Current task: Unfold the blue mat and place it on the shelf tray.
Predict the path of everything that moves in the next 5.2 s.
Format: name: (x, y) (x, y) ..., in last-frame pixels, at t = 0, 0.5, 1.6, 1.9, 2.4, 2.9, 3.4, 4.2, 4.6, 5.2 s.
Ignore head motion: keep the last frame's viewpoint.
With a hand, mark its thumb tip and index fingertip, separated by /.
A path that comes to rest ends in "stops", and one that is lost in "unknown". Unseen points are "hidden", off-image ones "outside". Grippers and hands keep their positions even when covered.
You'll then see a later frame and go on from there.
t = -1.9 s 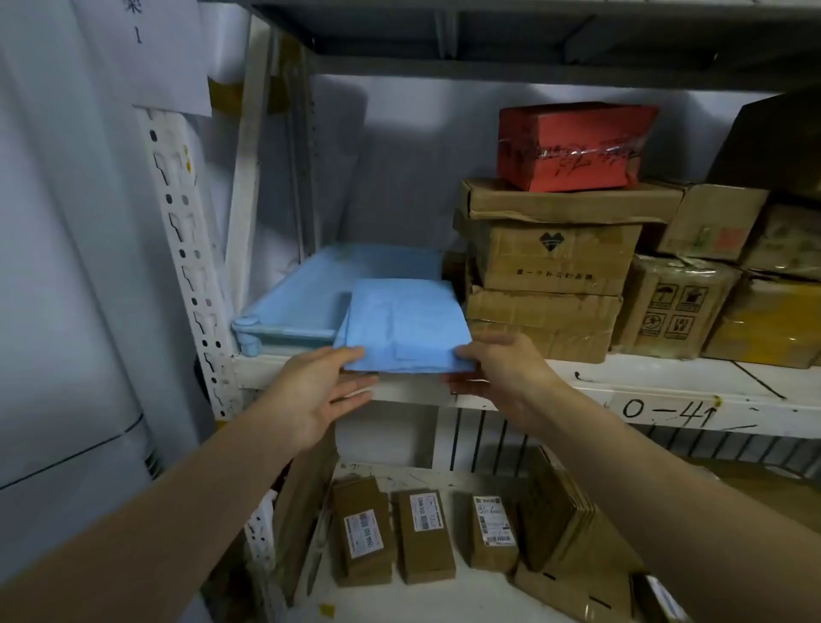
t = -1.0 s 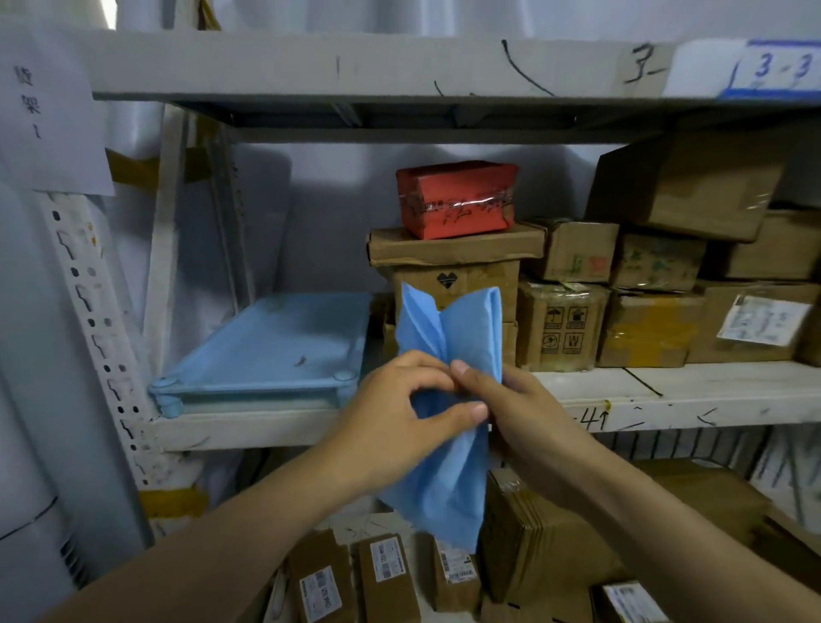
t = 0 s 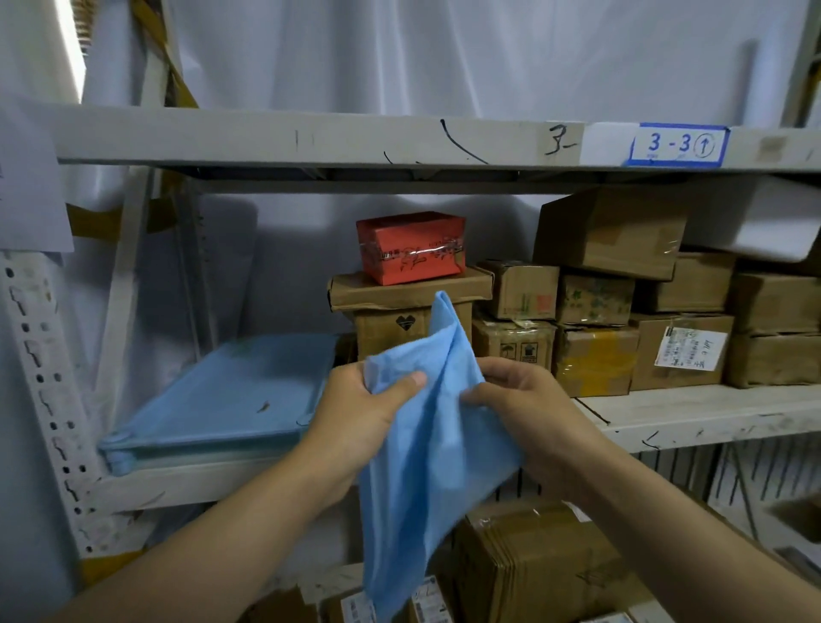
blue and white mat: (430, 443) (447, 513) (452, 520) (451, 521) (411, 545) (465, 529) (493, 567) (546, 544) (654, 593) (629, 580)
left hand: (423, 370)/(423, 366) (391, 359)/(392, 360) (432, 370)/(442, 393) (465, 355)/(458, 370) (451, 434)/(423, 358) (453, 373)/(461, 375) (470, 396)/(481, 396) (438, 414)/(377, 372) (512, 509)/(503, 453) (515, 456)/(504, 473)
right hand: (458, 391)/(443, 379) (476, 401)/(503, 361) (447, 378)/(447, 369) (440, 365)/(444, 393) (455, 343)/(419, 364) (471, 391)/(467, 395) (463, 401)/(478, 377) (589, 338)/(580, 379) (623, 316)/(604, 341) (681, 359)/(679, 399)

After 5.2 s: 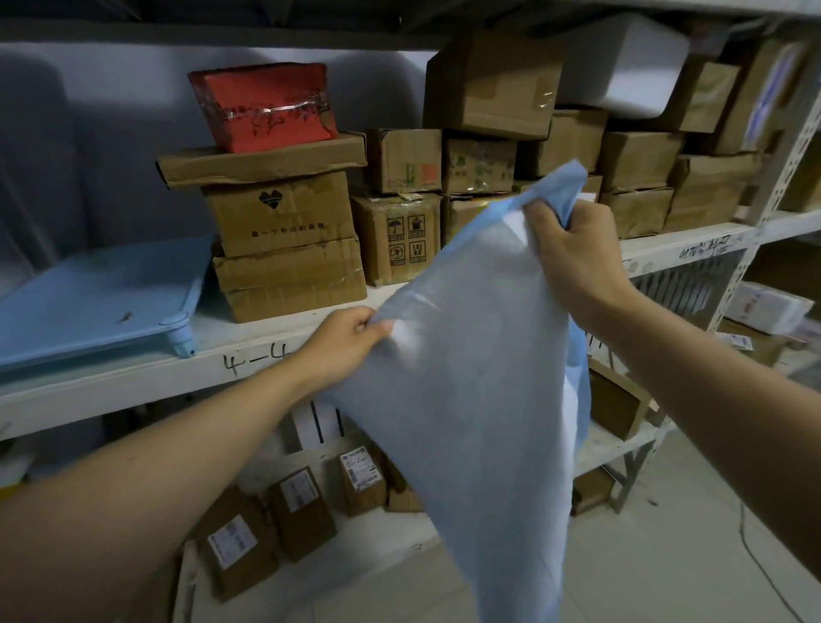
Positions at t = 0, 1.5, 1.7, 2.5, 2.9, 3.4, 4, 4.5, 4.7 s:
blue and white mat: (488, 398) (377, 432) (388, 404) (391, 389) (389, 369) (290, 449) (324, 428) (256, 463) (240, 467)
left hand: (394, 319)/(388, 337) (286, 219)/(298, 228) (272, 242)/(282, 259) (246, 273)/(242, 274) (236, 255)/(243, 275) (325, 298)/(312, 316) (214, 423)/(195, 415) (208, 396)/(167, 408) (196, 403)/(156, 415)
right hand: (533, 198)/(531, 238) (475, 447)/(462, 445) (547, 394)/(541, 398) (550, 340)/(543, 319) (558, 328)/(549, 323) (325, 343)/(322, 351) (336, 287)/(332, 312) (355, 332)/(325, 315) (354, 329)/(316, 306)

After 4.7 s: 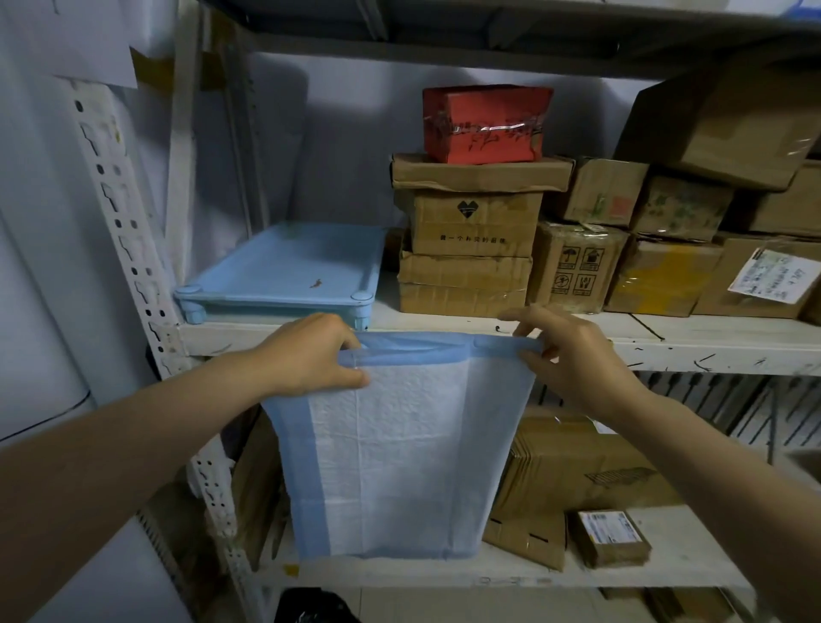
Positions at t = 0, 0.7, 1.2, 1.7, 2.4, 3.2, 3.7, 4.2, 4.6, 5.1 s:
blue and white mat: (398, 443) (358, 466) (368, 438) (372, 424) (402, 411) (276, 265) (284, 267) (289, 262) (291, 239) (292, 241)
left hand: (373, 374)/(340, 374) (352, 380)/(331, 381) (306, 353)/(295, 352) (283, 332)/(266, 322) (265, 321)/(261, 304) (223, 175)/(216, 170) (265, 208)/(263, 214) (293, 243)/(274, 215) (312, 279)/(300, 260) (311, 286)/(291, 264)
right hand: (525, 349)/(496, 318) (501, 372)/(493, 371) (505, 333)/(506, 331) (493, 301)/(494, 276) (485, 269)/(473, 265) (330, 204)/(346, 174) (343, 237)/(363, 216) (347, 245)/(348, 219) (351, 263)/(350, 254) (363, 269)/(356, 264)

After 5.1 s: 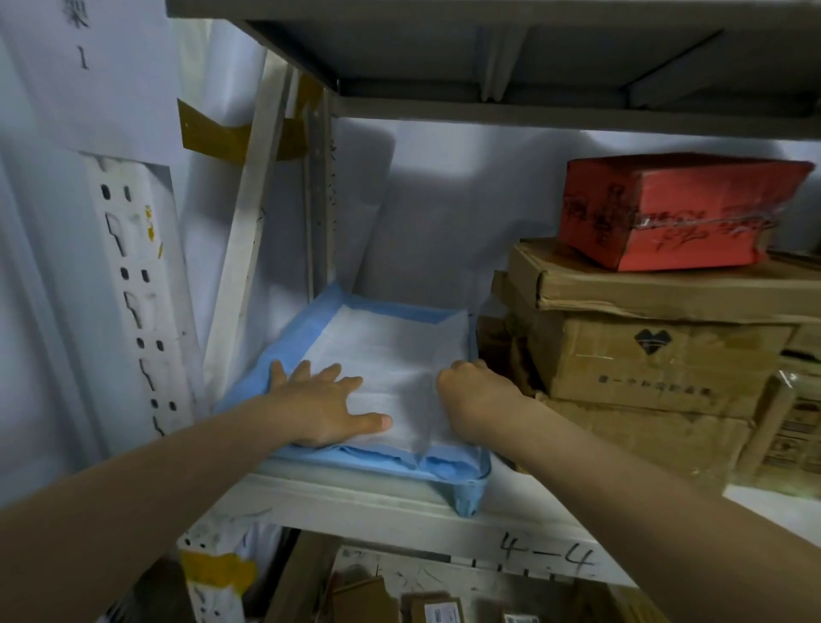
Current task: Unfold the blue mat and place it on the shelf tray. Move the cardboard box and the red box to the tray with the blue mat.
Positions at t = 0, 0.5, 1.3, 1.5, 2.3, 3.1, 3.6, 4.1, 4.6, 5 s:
blue and white mat: (378, 385) (357, 390) stops
red box: (676, 211) (676, 211) (655, 216) (651, 211) (578, 198) (406, 223) (413, 225) (422, 232) (415, 246) (414, 286)
flat cardboard box with label: (667, 288) (667, 288) (636, 290) (643, 287) (560, 293) (397, 328) (385, 346) (378, 316) (385, 328) (382, 331)
left hand: (388, 417)/(360, 372) (477, 254)/(462, 291) (572, 269)/(559, 277) (563, 264)/(562, 273) (415, 251)/(425, 265) (222, 305)/(230, 321) (251, 324)/(266, 340) (291, 309)/(304, 315) (319, 312)/(319, 317) (336, 301)/(316, 308)
right hand: (461, 395)/(446, 382) (508, 368)/(501, 360) (751, 144)/(772, 158) (710, 172)/(748, 161) (668, 210)/(626, 144) (467, 225)/(518, 139) (441, 228)/(504, 172) (407, 223)/(473, 206) (391, 234)/(440, 221) (410, 285)/(449, 268)

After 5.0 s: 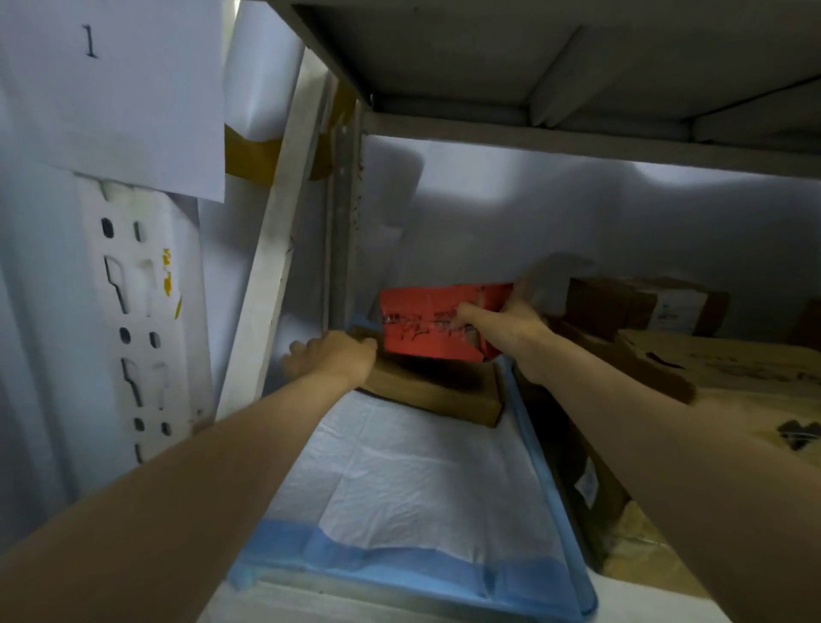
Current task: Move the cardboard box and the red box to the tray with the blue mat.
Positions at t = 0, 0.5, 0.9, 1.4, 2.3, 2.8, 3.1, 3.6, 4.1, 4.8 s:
cardboard box with heart logo: (744, 405) (744, 405) (744, 405) (744, 405) (761, 413) (812, 386) (808, 389) outside outside (733, 313)
plain taped cardboard box: (641, 540) (641, 540) (641, 540) (641, 540) (641, 540) (641, 540) (656, 502) (680, 500) (652, 459) (401, 427)
left hand: (363, 342)/(337, 347) (377, 389)/(338, 350) (379, 383)/(332, 348) (402, 332)/(355, 304) (736, 371)/(621, 394) (686, 374)/(600, 397) (672, 427)/(586, 433) (695, 438)/(646, 458) (681, 416)/(653, 439) (372, 389)/(366, 439)
right hand: (446, 324)/(480, 302) (476, 353)/(483, 349) (479, 356)/(478, 359) (479, 326)/(489, 273) outside outside outside outside outside outside

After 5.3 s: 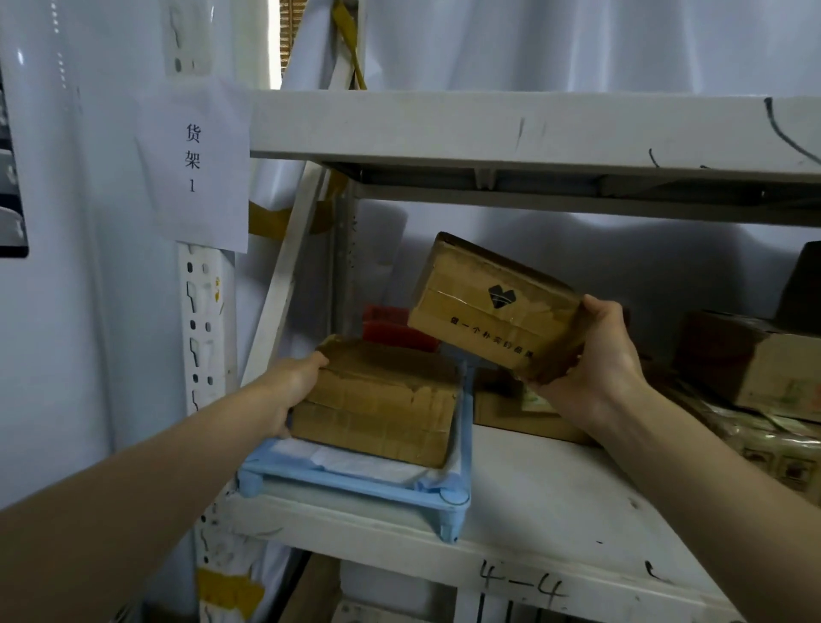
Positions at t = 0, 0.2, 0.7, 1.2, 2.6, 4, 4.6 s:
cardboard box with heart logo: (500, 306) (479, 305) (428, 291) (404, 293) (393, 292) stops
plain taped cardboard box: (376, 402) (371, 407) (373, 421) stops
small cardboard box with white label: (556, 322) (556, 322) (556, 322) (556, 322) (574, 320) (585, 321) (475, 269)
flat cardboard box with crumpled edge: (506, 351) (506, 351) (506, 351) (506, 351) (506, 351) (513, 374) (404, 357)
left hand: (327, 350)/(325, 374) (318, 345)/(306, 362) (346, 292)/(336, 300) (368, 282)/(375, 286) (524, 334)/(503, 355) (476, 342)/(475, 345) (338, 338)/(344, 345)
right hand: (578, 303)/(555, 307) (549, 300)/(529, 305) (475, 266)/(468, 285) (444, 264)/(430, 287) (605, 330)/(617, 319) (606, 335)/(606, 262) (503, 272)/(530, 243)

